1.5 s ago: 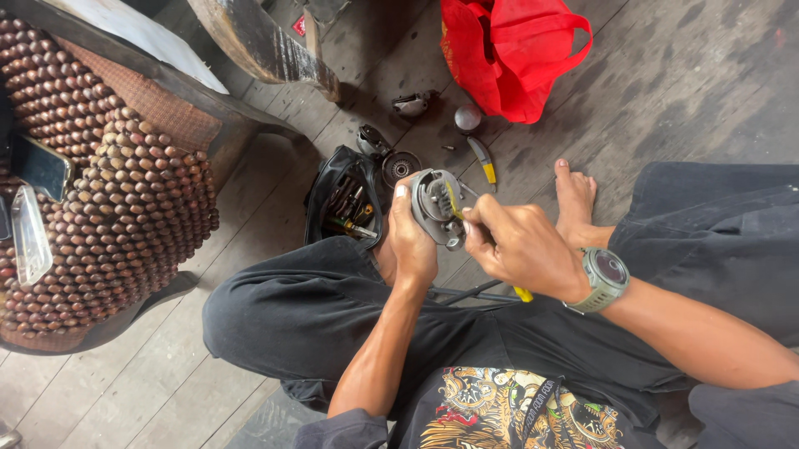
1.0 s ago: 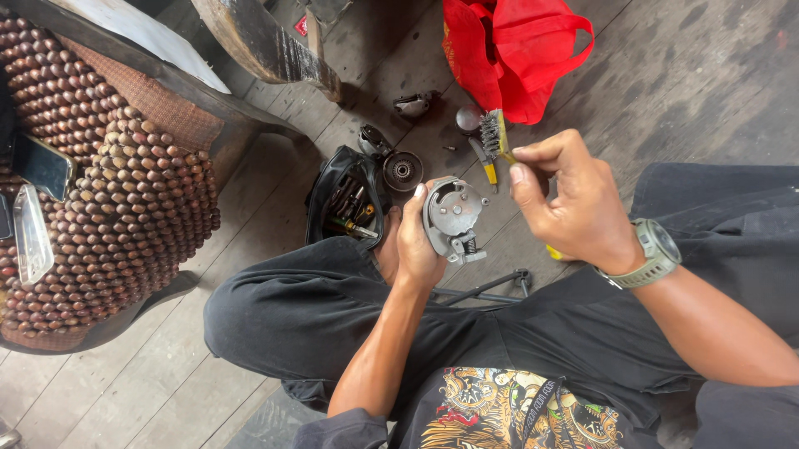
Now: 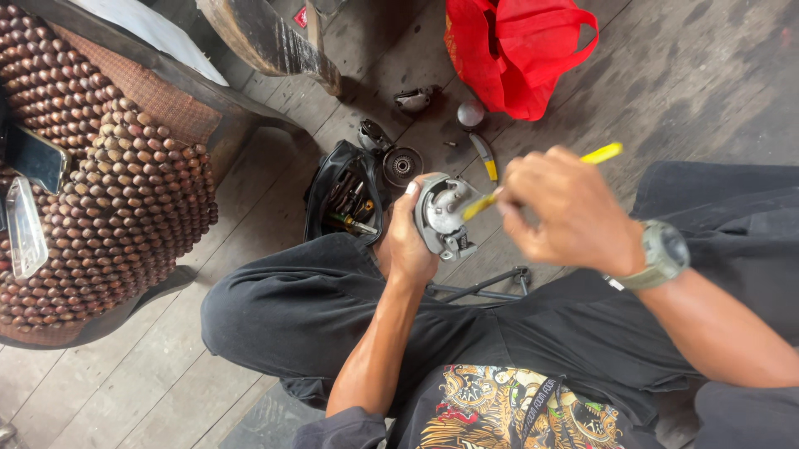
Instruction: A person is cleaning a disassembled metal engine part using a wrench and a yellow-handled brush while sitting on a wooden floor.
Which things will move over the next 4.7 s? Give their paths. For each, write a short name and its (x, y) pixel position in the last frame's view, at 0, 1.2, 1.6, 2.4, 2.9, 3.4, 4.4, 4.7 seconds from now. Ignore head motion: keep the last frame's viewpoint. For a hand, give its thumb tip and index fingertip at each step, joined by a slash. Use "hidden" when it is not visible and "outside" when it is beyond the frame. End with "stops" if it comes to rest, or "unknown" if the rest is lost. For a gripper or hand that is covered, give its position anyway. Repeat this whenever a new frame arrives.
yellow-handled wire brush: (492, 200) (477, 206) (479, 206) (513, 178) (474, 209) (473, 208) (466, 213) (464, 216)
left hand: (412, 186)/(441, 175) (417, 189)/(437, 176) (413, 189)/(436, 175) (411, 184)/(437, 181) (414, 182)/(445, 169) (406, 191)/(437, 174) (406, 200)/(438, 187) (400, 201)/(433, 187)
right hand: (497, 201)/(515, 210) (487, 207)/(499, 213) (487, 209)/(499, 213) (514, 179)/(518, 171) (477, 210)/(490, 216) (482, 218)/(494, 227) (480, 221)/(494, 235) (476, 226)/(490, 237)

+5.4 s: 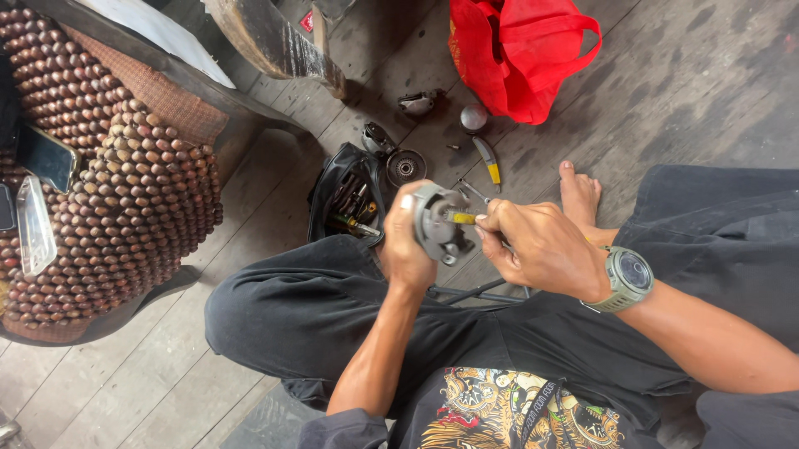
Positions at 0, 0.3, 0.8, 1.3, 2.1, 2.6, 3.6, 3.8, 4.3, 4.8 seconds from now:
yellow-handled wire brush: (472, 220) (477, 218) (532, 159) (475, 215) (467, 218) (463, 216) (519, 167) (502, 176) (484, 209) (487, 202)
left hand: (412, 202)/(447, 189) (413, 200)/(451, 187) (410, 193)/(444, 185) (401, 191)/(439, 181) (414, 202)/(444, 187) (411, 199)/(444, 186) (415, 189)/(447, 178) (417, 195)/(453, 178) (430, 195)/(462, 173) (431, 194)/(467, 180)
right hand: (484, 228)/(497, 240) (490, 226)/(503, 238) (542, 168)/(551, 165) (490, 220)/(488, 212) (474, 229)/(478, 228) (473, 226)/(477, 225) (522, 171)/(532, 156) (508, 180)/(510, 174) (494, 200)/(489, 210) (496, 194)/(511, 216)

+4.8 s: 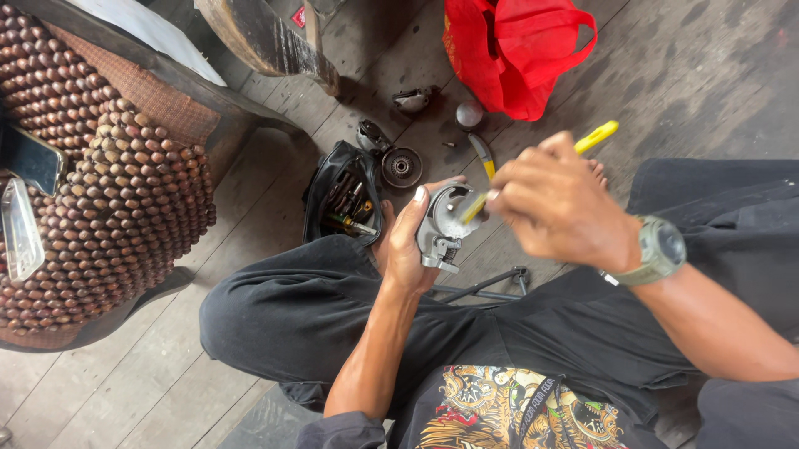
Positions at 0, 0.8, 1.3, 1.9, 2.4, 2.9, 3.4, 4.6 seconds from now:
grey metal engine part: (447, 224) (450, 226) (450, 226) (445, 228) (450, 230) (459, 229) (459, 229) (431, 212)
yellow-handled wire brush: (482, 202) (486, 196) (492, 183) (488, 196) (482, 200) (479, 207) (487, 191) (475, 203)
left hand: (425, 195)/(461, 179) (429, 196)/(464, 182) (423, 196)/(460, 180) (420, 188)/(465, 183) (427, 192)/(471, 188) (435, 196)/(472, 191) (438, 196)/(469, 192) (402, 192)/(424, 167)
right hand: (490, 194)/(506, 216) (498, 187)/(515, 208) (503, 171)/(517, 192) (497, 192)/(508, 200) (490, 192)/(512, 204) (486, 201)/(506, 210) (502, 182)/(510, 193) (481, 214)/(490, 223)

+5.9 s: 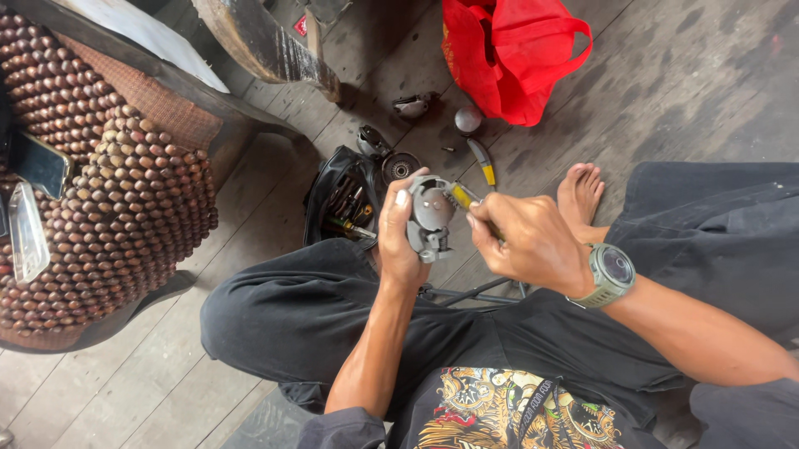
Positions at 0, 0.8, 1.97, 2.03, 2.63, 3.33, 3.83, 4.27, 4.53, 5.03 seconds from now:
grey metal engine part: (429, 216) (445, 212) (465, 205) (466, 207) (501, 177) (507, 165) (487, 182) (463, 192) (454, 189) (456, 191)
yellow-handled wire brush: (469, 203) (482, 196) (470, 172) (470, 174) (540, 211) (549, 197) (525, 170) (528, 146) (484, 172) (483, 178)
left hand: (397, 198)/(419, 177) (417, 193)/(437, 174) (432, 196)/(445, 170) (435, 197)/(445, 170) (119, 294)/(114, 342) (285, 194)/(340, 172) (441, 173)/(474, 145) (424, 178)/(470, 170) (415, 178)/(443, 159) (421, 179)/(441, 166)
right hand: (473, 213)/(482, 223) (487, 201)/(491, 203) (472, 193)/(476, 154) (475, 192)/(478, 154) (505, 164)/(515, 127) (510, 154)/(532, 110) (479, 179)/(515, 109) (521, 156)/(515, 132) (499, 172)/(486, 166) (496, 178)/(503, 186)

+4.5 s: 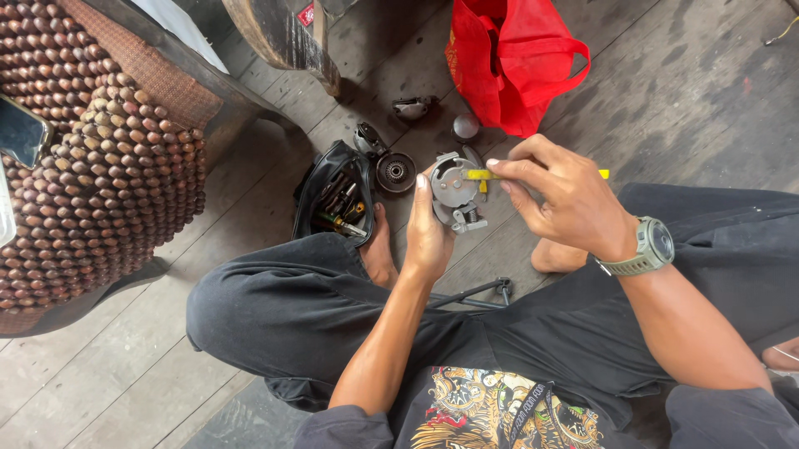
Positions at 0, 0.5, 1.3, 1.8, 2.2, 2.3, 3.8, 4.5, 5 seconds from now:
yellow-handled wire brush: (492, 175) (489, 181) (486, 198) (498, 184) (483, 207) (488, 199) (490, 206) (499, 192) (489, 204)
left hand: (419, 176)/(447, 160) (425, 178)/(444, 167) (430, 180)/(448, 171) (432, 178)/(455, 166) (431, 178)/(457, 169) (431, 179)/(457, 169) (435, 184)/(452, 170) stops
right hand: (506, 176)/(494, 169) (502, 181)/(508, 190) (496, 195)/(512, 207) (506, 187)/(523, 199) (496, 198)/(514, 211) (498, 196)/(516, 209) (501, 198)/(517, 213) (509, 192)/(526, 208) (502, 202)/(516, 216)

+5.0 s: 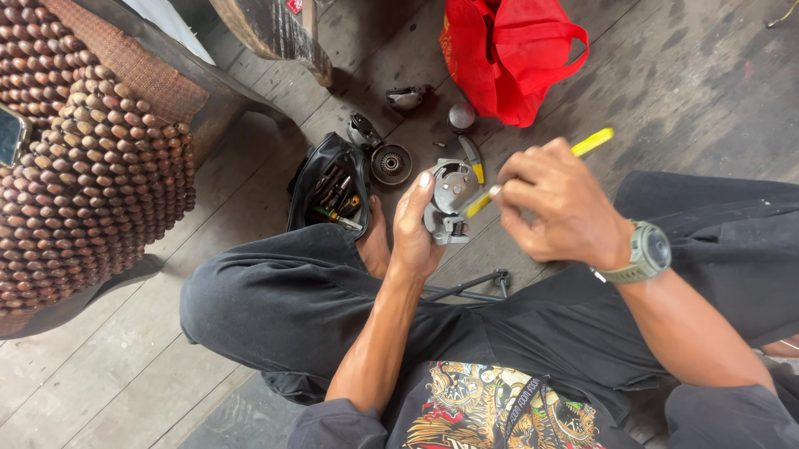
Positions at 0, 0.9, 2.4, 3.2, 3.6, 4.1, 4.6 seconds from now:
yellow-handled wire brush: (486, 198) (486, 198) (491, 187) (482, 200) (492, 184) (478, 203) (491, 184)

